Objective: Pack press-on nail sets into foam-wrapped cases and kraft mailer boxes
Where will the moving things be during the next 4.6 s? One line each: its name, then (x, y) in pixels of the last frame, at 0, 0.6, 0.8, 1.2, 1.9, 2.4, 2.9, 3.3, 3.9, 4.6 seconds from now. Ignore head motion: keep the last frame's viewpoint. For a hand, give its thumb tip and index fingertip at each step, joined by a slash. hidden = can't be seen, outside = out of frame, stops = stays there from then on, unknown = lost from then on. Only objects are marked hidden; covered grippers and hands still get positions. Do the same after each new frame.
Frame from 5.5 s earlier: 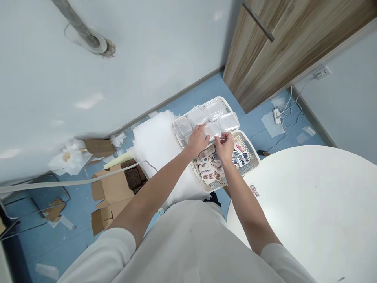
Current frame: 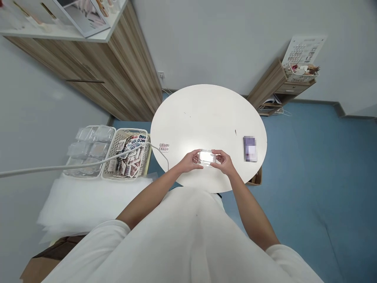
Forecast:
clear plastic hinged case: (207, 157) (206, 154) (205, 157) (206, 162) (209, 160) (208, 158) (209, 152) stops
left hand: (204, 169)/(204, 151) (199, 172)/(200, 152) (200, 173)/(199, 153) (200, 167)/(200, 162) (204, 165)/(204, 162) (204, 170)/(203, 163) (206, 165)/(205, 158) (206, 168)/(204, 161) (185, 167)/(186, 163) (165, 154)/(162, 143)
right hand: (211, 164)/(212, 154) (212, 152)/(208, 151) (210, 154)/(208, 153) (211, 160)/(211, 156) (212, 167)/(214, 161) (213, 171)/(214, 162) (213, 166)/(214, 158) (212, 167)/(215, 157) (204, 164)/(205, 153) (171, 154)/(170, 143)

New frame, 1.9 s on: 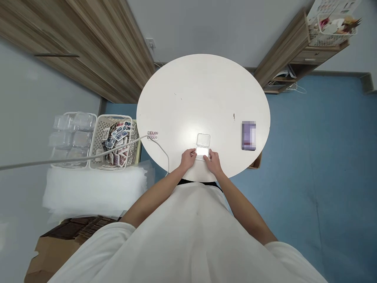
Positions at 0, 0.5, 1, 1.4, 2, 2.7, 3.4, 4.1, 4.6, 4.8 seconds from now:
clear plastic hinged case: (203, 148) (203, 146) (203, 140) stops
card of pink press-on nails: (153, 135) (153, 135) (153, 135) (153, 135) (153, 135) (154, 136) (164, 140) (203, 148) (204, 146) (205, 146)
left hand: (196, 154)/(197, 150) (196, 159)/(196, 152) (199, 154)/(199, 147) (199, 157)/(197, 149) (176, 156)/(177, 151) (155, 142)/(151, 130) (163, 146)/(162, 133) (198, 155)/(199, 141) stops
right hand: (205, 156)/(208, 149) (206, 161)/(209, 150) (207, 155)/(208, 146) (206, 157)/(209, 145) (196, 154)/(197, 142) (161, 142)/(160, 130) (171, 147)/(171, 132) (204, 155)/(207, 143) stops

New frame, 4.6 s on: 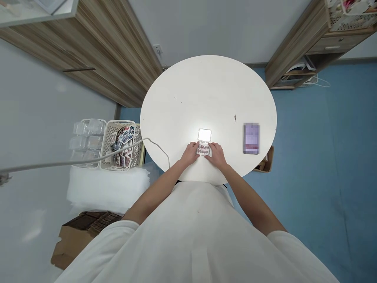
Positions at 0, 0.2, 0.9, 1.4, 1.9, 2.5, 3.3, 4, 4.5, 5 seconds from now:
clear plastic hinged case: (204, 142) (204, 142) (201, 148) (203, 150) (205, 154) (201, 156) (202, 156) (200, 153) (184, 147) (156, 145)
card of pink press-on nails: (203, 149) (204, 149) (202, 155) (203, 157) (205, 161) (200, 156) (202, 157) (200, 154) (183, 147) (155, 145)
left hand: (198, 156)/(201, 143) (199, 156)/(200, 142) (199, 153)/(194, 151) (196, 155)/(194, 154) (198, 159)/(198, 155) (194, 155)/(195, 151) (197, 161)/(197, 154) (196, 158)/(194, 152) (173, 151)/(177, 145) (150, 147)/(155, 144)
right hand: (206, 156)/(207, 145) (206, 156)/(208, 144) (206, 159)/(206, 147) (208, 160)/(209, 148) (211, 149)/(209, 144) (213, 152)/(208, 146) (208, 158)/(210, 152) (205, 156)/(207, 149) (190, 149)/(195, 145) (158, 146)/(160, 144)

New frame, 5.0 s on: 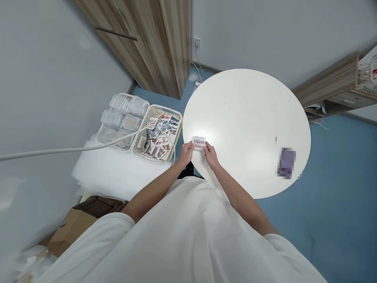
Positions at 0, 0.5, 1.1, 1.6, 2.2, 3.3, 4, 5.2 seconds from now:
clear plastic hinged case: (199, 144) (196, 143) (194, 133) stops
card of pink press-on nails: (199, 144) (196, 144) (194, 133) stops
white foam wrap sheet: (118, 173) (118, 173) (118, 173) (118, 173) (118, 173) (118, 173) (128, 174) (129, 174)
left hand: (193, 144)/(193, 142) (188, 144)/(187, 143) (187, 135)/(189, 133) (188, 135)/(189, 132) (190, 146)/(187, 141) (146, 198)/(144, 194) (134, 179)/(136, 174) (136, 175)/(139, 173)
right hand: (204, 146)/(202, 144) (204, 147)/(204, 144) (203, 136)/(199, 136) (202, 136)/(200, 136) (206, 144)/(205, 141) (158, 189)/(157, 185) (140, 182)/(137, 171) (133, 169)/(130, 165)

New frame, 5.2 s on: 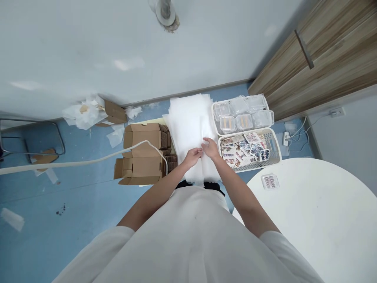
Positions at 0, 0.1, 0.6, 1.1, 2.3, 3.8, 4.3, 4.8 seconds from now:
white foam wrap sheet: (194, 141) (194, 142) (194, 154) (213, 158) (280, 237) (286, 243) stops
left hand: (202, 152)/(203, 152) (200, 153)/(199, 150) (191, 154)/(183, 144) (200, 163)/(200, 161) (260, 219)/(270, 209) (257, 231)/(266, 226) (257, 231)/(265, 225) (259, 189)/(263, 177)
right hand: (204, 145)/(203, 139) (207, 145)/(204, 138) (205, 158)/(195, 158) (232, 168)/(239, 155) (262, 247)/(289, 255) (267, 259)/(268, 248) (267, 259)/(269, 250) (268, 220)/(271, 211)

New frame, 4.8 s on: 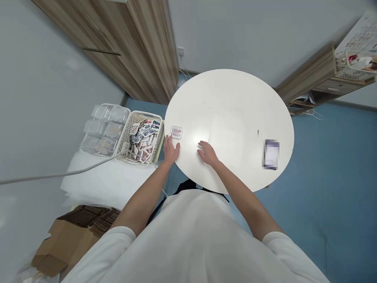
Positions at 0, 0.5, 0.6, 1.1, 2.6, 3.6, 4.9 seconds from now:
clear plastic hinged case: (176, 132) (177, 133) (180, 133) (208, 147) (224, 155) (219, 161) (220, 161)
card of pink press-on nails: (176, 133) (177, 133) (180, 134) (208, 148) (224, 156) hidden hidden
white foam wrap sheet: (226, 140) (226, 140) (226, 140) (226, 140) (226, 142) (223, 146) (222, 148)
left hand: (178, 144)/(172, 136) (170, 137)/(171, 133) (172, 138)/(174, 134) (202, 149)/(202, 140) (216, 158)/(216, 159) (215, 167)/(219, 159) (213, 169)/(220, 153)
right hand: (199, 150)/(198, 143) (184, 145)/(184, 134) (186, 146)/(186, 135) (215, 153)/(215, 147) (227, 158)/(224, 156) (220, 168)/(220, 162) (220, 163)/(221, 162)

